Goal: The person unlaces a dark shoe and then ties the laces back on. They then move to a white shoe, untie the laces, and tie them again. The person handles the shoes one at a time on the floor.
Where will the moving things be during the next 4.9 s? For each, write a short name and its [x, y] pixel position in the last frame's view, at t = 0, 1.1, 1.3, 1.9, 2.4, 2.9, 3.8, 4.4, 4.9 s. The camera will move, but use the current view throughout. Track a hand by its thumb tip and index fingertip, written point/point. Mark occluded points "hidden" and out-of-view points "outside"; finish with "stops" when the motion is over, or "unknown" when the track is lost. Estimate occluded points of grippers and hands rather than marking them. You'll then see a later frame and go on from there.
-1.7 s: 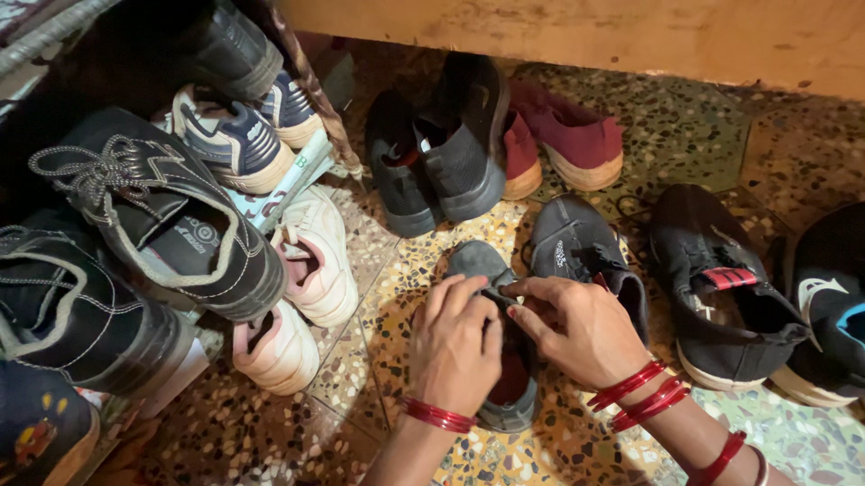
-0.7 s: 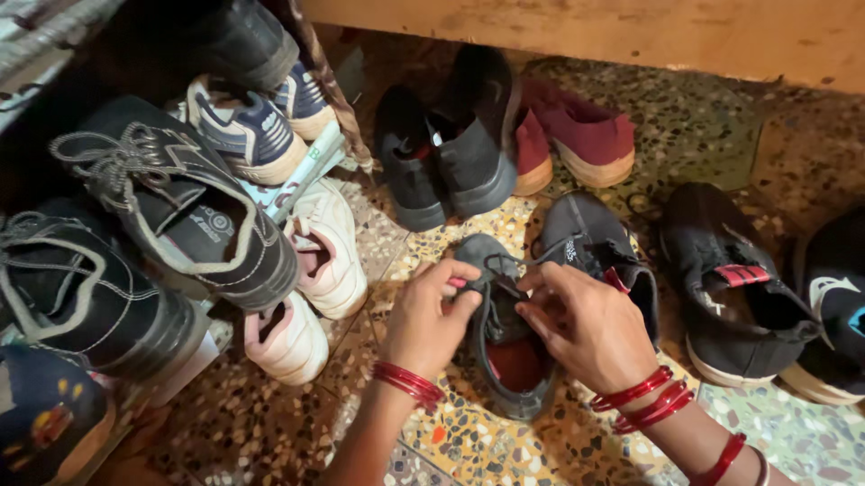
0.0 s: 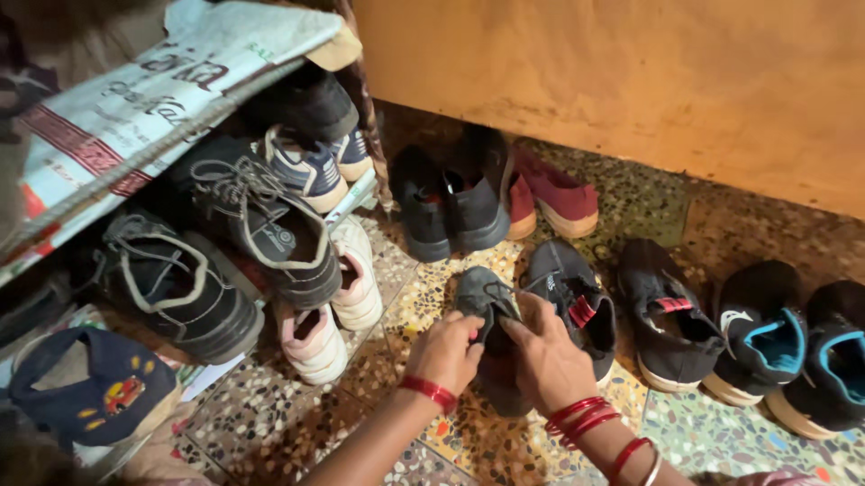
dark grey shoe with red insole: [495, 340] [486, 343] [486, 346] [490, 350] [481, 358] [492, 358] [487, 362] [482, 353] [484, 351]
black shoelace: [496, 300] [488, 302] [487, 303] [489, 309] [486, 312] [500, 308] [487, 330] [487, 324] [485, 323]
left hand: [479, 347]/[480, 325] [483, 347]/[476, 324] [482, 346]/[476, 314] [477, 342]/[478, 314] [476, 343]/[488, 324] [509, 341]/[508, 337] [483, 395]/[474, 364] [490, 367]/[492, 367] [491, 346]/[475, 369]
right hand: [519, 350]/[504, 321] [492, 343]/[500, 318] [487, 345]/[498, 320] [511, 366]/[519, 356] [485, 362]/[489, 344] [521, 349]/[524, 332] [516, 345]/[524, 347] [512, 330]/[522, 333] [513, 331]/[524, 330]

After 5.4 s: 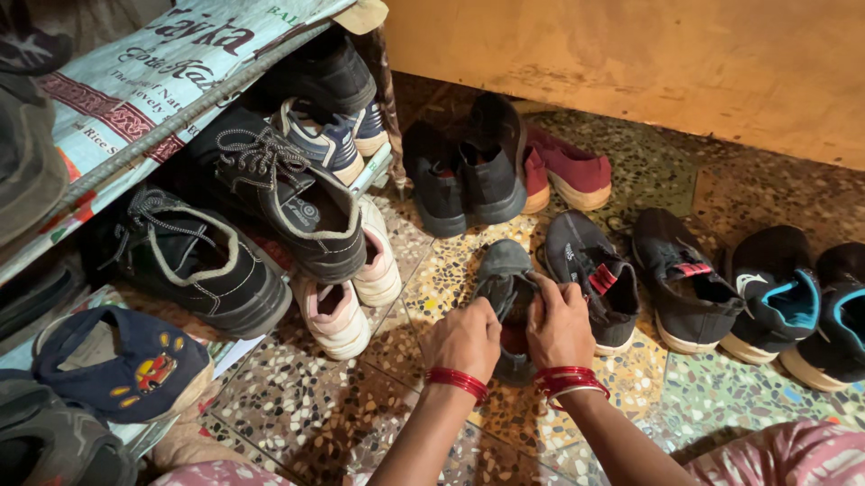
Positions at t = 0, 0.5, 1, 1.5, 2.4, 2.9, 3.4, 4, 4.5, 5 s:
left hand: [496, 324]/[489, 324] [510, 325]/[500, 328] [510, 337]/[501, 334] [511, 333]/[500, 330] [498, 309]/[487, 314] [480, 283]/[486, 294] [474, 290]/[473, 301] [506, 290]/[507, 288] [511, 299]/[507, 284] [509, 305]/[499, 282]
right hand: [536, 296]/[536, 272] [531, 300]/[530, 271] [520, 284]/[526, 267] stops

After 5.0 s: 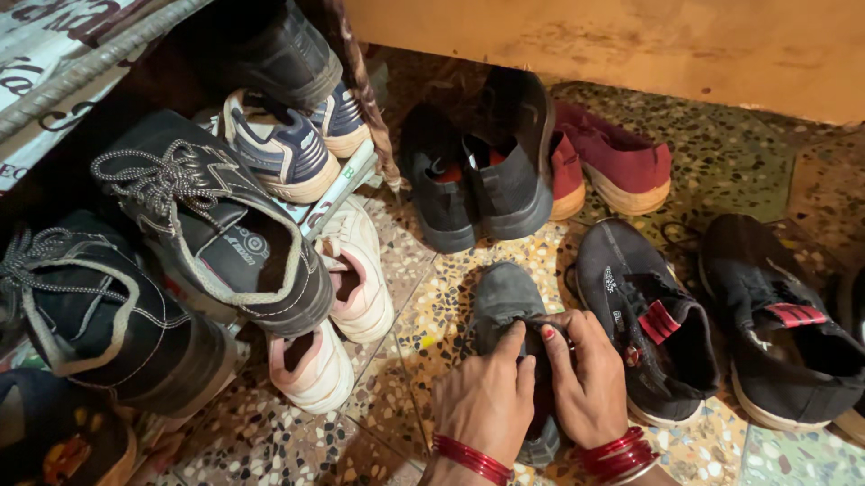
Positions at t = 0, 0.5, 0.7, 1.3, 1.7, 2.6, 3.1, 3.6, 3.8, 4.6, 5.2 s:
dark grey shoe with red insole: [520, 359] [517, 371] [515, 372] [509, 380] [511, 391] [518, 407] [509, 407] [512, 411] [514, 410] [515, 416] [524, 406]
black shoelace: [520, 321] [521, 332] [520, 334] [517, 340] [519, 349] [516, 362] [501, 364] [502, 375] [503, 372] [521, 376] [573, 410]
left hand: [531, 360]/[520, 324] [520, 358]/[505, 343] [513, 350]/[499, 348] [520, 354]/[508, 356] [526, 378]/[515, 381] [507, 394]/[483, 356] [489, 370]/[490, 358] [488, 375]/[489, 358] [486, 380]/[488, 361] [499, 374]/[492, 360] [501, 373]/[487, 353]
right hand: [550, 330]/[549, 325] [543, 340]/[544, 339] [539, 348]/[539, 342] [542, 348]/[535, 337] [545, 353]/[540, 341] [537, 386]/[539, 345] [532, 375]/[517, 362] [489, 394]/[520, 369] [491, 390]/[528, 369] [533, 409]/[554, 398] [650, 388]/[637, 394]

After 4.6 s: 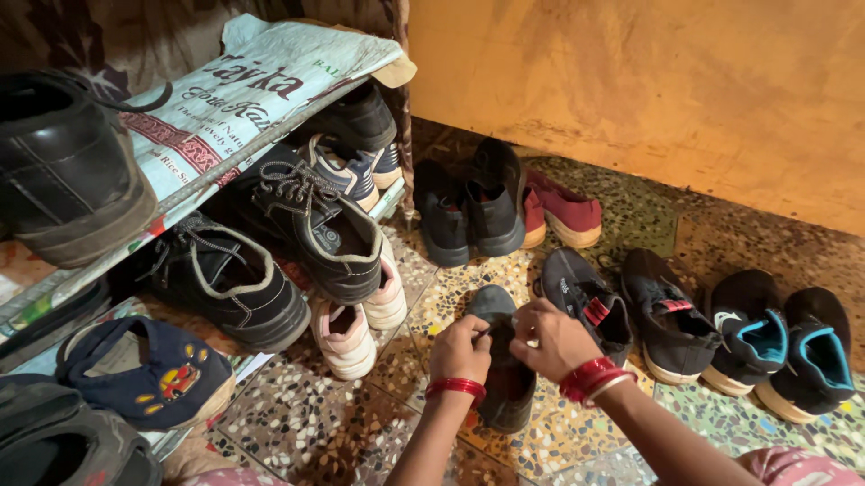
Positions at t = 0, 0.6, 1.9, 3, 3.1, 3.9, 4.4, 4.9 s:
black shoelace: [506, 328] [536, 354] [497, 326] [536, 382] [536, 384] [501, 323] [531, 389] [528, 386]
left hand: [487, 335]/[483, 327] [489, 335]/[479, 323] [487, 337]/[485, 313] [490, 335]/[471, 303] [490, 333]/[478, 308] [486, 335]/[480, 305] [488, 330]/[482, 308] [483, 329]/[484, 317]
right hand: [514, 346]/[525, 342] [580, 335]/[573, 341] [498, 335]/[503, 324] [539, 375]/[553, 369] [540, 371]/[557, 364] [499, 337]/[501, 329] [506, 335]/[506, 332] [506, 338]/[505, 329]

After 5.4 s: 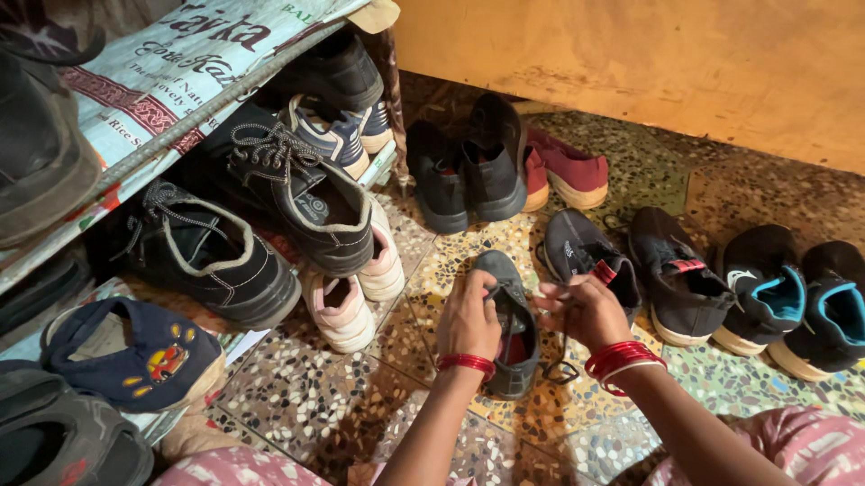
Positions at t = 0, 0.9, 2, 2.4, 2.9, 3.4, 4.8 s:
dark grey shoe with red insole: [507, 325] [509, 326] [509, 328] [507, 327] [508, 330] [508, 330] [518, 302]
black shoelace: [560, 346] [550, 359] [548, 353] [547, 355] [550, 350] [562, 343] [489, 269]
left hand: [489, 304]/[487, 283] [512, 309]/[502, 298] [507, 309]/[494, 298] [506, 306]/[494, 300] [491, 285]/[479, 294] [510, 277]/[511, 282] [455, 256]/[451, 263]
right hand: [577, 283]/[569, 283] [528, 309]/[516, 279] [525, 295]/[522, 288] [524, 296]/[521, 286] [534, 323]/[526, 306] [551, 291]/[537, 291] [517, 297]/[524, 277]

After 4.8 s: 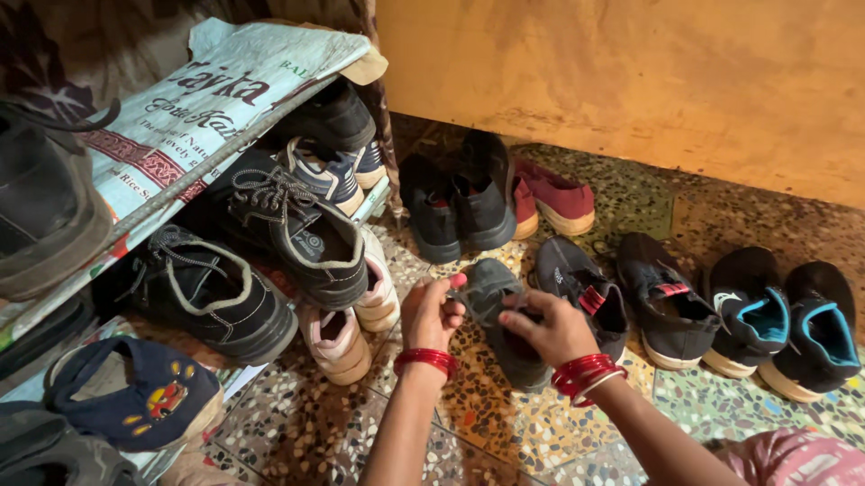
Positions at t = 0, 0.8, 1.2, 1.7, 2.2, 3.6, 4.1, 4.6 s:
dark grey shoe with red insole: [506, 324] [529, 315] [530, 314] [524, 318] [525, 307] [492, 324] [490, 316] [454, 319]
black shoelace: [476, 293] [472, 261] [470, 266] [452, 286] hidden hidden hidden hidden
left hand: [443, 282]/[439, 289] [461, 260]/[459, 265] [468, 286]/[468, 275] [455, 290]/[449, 295] [508, 272]/[479, 271] [494, 331]/[464, 304] [489, 323]/[467, 299] [458, 322]/[440, 291]
right hand: [503, 319]/[510, 300] [537, 343]/[549, 334] [545, 344]/[557, 333] [530, 349]/[539, 334] [521, 352]/[525, 325] [502, 354]/[522, 319] [504, 301]/[527, 292] [456, 311]/[475, 296]

